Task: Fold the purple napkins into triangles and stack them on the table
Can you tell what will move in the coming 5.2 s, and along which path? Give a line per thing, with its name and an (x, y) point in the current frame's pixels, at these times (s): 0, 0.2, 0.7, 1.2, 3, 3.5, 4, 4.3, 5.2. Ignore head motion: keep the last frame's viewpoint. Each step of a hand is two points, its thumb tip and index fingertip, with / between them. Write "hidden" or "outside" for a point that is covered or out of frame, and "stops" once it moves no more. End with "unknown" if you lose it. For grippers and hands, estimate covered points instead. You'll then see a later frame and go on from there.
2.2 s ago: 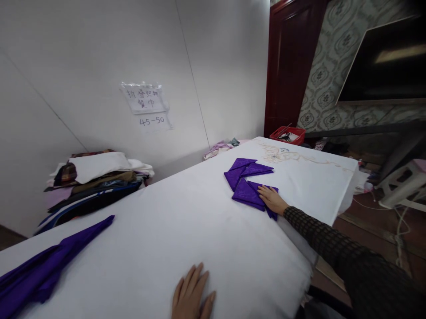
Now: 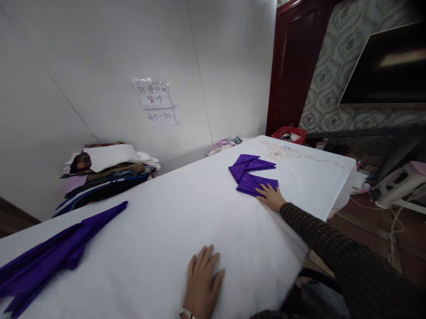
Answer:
purple cloth napkin: (59, 252) (59, 252) (59, 252) (59, 252) (131, 229) (176, 220) (199, 242) (195, 246) (184, 264)
left hand: (217, 270)/(220, 256) (217, 271)/(220, 256) (216, 270)/(220, 255) (205, 268)/(207, 253) (124, 242)/(136, 231) (167, 241)/(162, 234) (201, 255)/(202, 252) (171, 259)/(185, 253) (208, 297)/(205, 281)

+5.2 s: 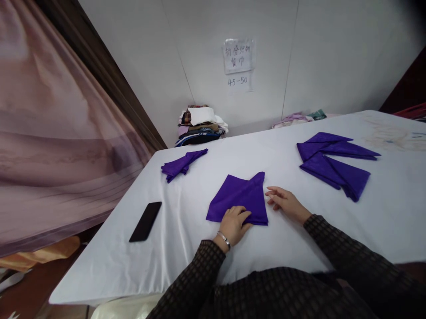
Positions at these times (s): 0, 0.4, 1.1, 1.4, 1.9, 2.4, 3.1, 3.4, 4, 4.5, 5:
purple cloth napkin: (238, 197) (240, 195) (220, 187) (236, 204) (241, 205) (242, 204) (235, 205) (226, 156) (231, 170) (239, 204) (239, 190)
left hand: (251, 222)/(251, 213) (244, 204)/(246, 203) (184, 183)/(180, 183) (190, 221)/(182, 215) (198, 192)/(199, 187) (200, 188)/(201, 189) (188, 202)/(193, 200) (170, 126)/(168, 127) (167, 202)/(172, 197) (180, 242)/(187, 237) (196, 184)/(195, 186)
right hand: (270, 195)/(267, 189) (266, 210)/(265, 206) (280, 177)/(279, 176) (292, 203)/(291, 207) (274, 182)/(271, 178) (272, 176)/(270, 179) (281, 190)/(277, 187) (274, 105)/(276, 109) (326, 173)/(315, 168) (322, 216)/(315, 218) (280, 169)/(281, 170)

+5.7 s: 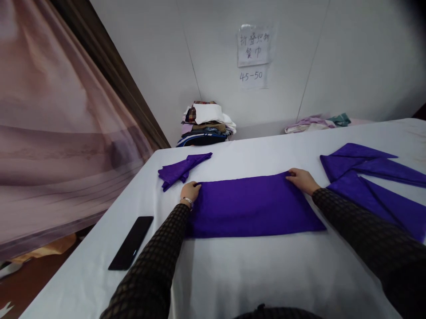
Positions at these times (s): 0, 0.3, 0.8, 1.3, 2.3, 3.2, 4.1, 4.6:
purple cloth napkin: (248, 206) (247, 206) (245, 207) (247, 210) (247, 210) (249, 210) (245, 214) (248, 216)
left hand: (200, 185)/(200, 186) (199, 183)/(198, 186) (194, 185)/(191, 182) (226, 238)/(226, 218) (202, 254)/(199, 234) (197, 190)/(196, 192) (197, 188)/(196, 185) (222, 206)/(216, 194)
right hand: (287, 177)/(287, 177) (286, 176)/(285, 171) (288, 176)/(286, 169) (278, 244)/(270, 220) (308, 258)/(300, 232) unknown

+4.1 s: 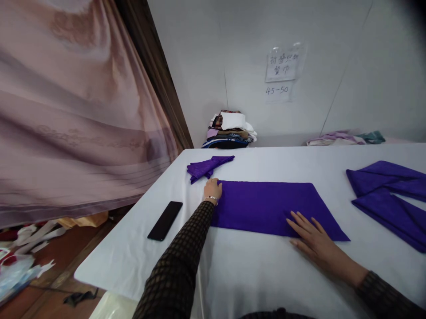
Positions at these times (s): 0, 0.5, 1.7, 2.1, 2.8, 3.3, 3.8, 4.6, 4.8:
purple cloth napkin: (268, 207) (272, 207) (272, 207) (272, 207) (272, 207) (272, 207) (272, 207) (278, 209) (293, 207)
left hand: (221, 184)/(219, 181) (242, 202)/(237, 192) (271, 227)/(264, 207) (223, 222)/(214, 207) (247, 190)/(241, 182) (247, 189)/(239, 181) (222, 202)/(215, 193) (223, 197)/(219, 192) (256, 184)/(249, 173)
right hand: (292, 241)/(285, 220) (268, 201)/(270, 189) (278, 244)/(273, 219) (323, 253)/(316, 228) (247, 196)/(250, 186) (304, 190)/(310, 183) (320, 240)/(316, 219) (260, 231)/(256, 206) (272, 199)/(263, 190)

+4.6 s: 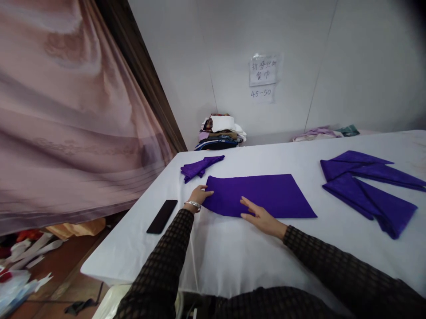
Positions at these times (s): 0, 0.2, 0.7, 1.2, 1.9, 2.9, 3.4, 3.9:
purple cloth napkin: (256, 196) (267, 193) (274, 191) (274, 192) (274, 192) (275, 193) stops
left hand: (213, 192)/(209, 188) (239, 177)/(234, 168) (273, 201)/(270, 188) (262, 212)/(264, 201) (256, 214)/(259, 208) (256, 215)/(259, 213) (259, 204)/(261, 203) (259, 190)/(254, 182)
right hand: (242, 215)/(240, 196) (251, 188)/(246, 182) (304, 185)/(284, 185) (300, 197)/(304, 185) (308, 206)/(306, 194) (315, 211)/(308, 201) (296, 208)/(290, 201) (274, 227)/(268, 209)

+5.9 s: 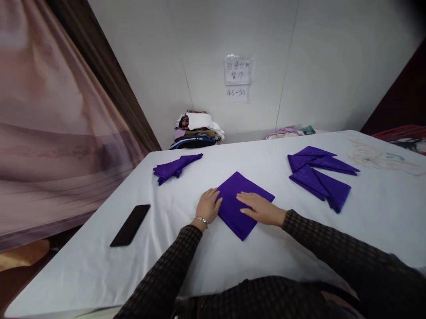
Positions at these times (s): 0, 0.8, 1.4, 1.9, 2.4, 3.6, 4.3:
purple cloth napkin: (240, 203) (241, 204) (241, 204) (241, 204) (240, 201) (227, 200) (245, 206)
left hand: (221, 199)/(221, 192) (228, 204)/(220, 194) (228, 204)/(219, 193) (224, 208)/(222, 196) (225, 219)/(230, 218) (203, 217)/(212, 215) (222, 231)/(227, 232)
right hand: (242, 211)/(234, 199) (234, 177)/(235, 171) (256, 191)/(257, 181) (258, 215)/(254, 200) (250, 241)/(240, 219) (255, 215)/(244, 212) (274, 224)/(263, 225)

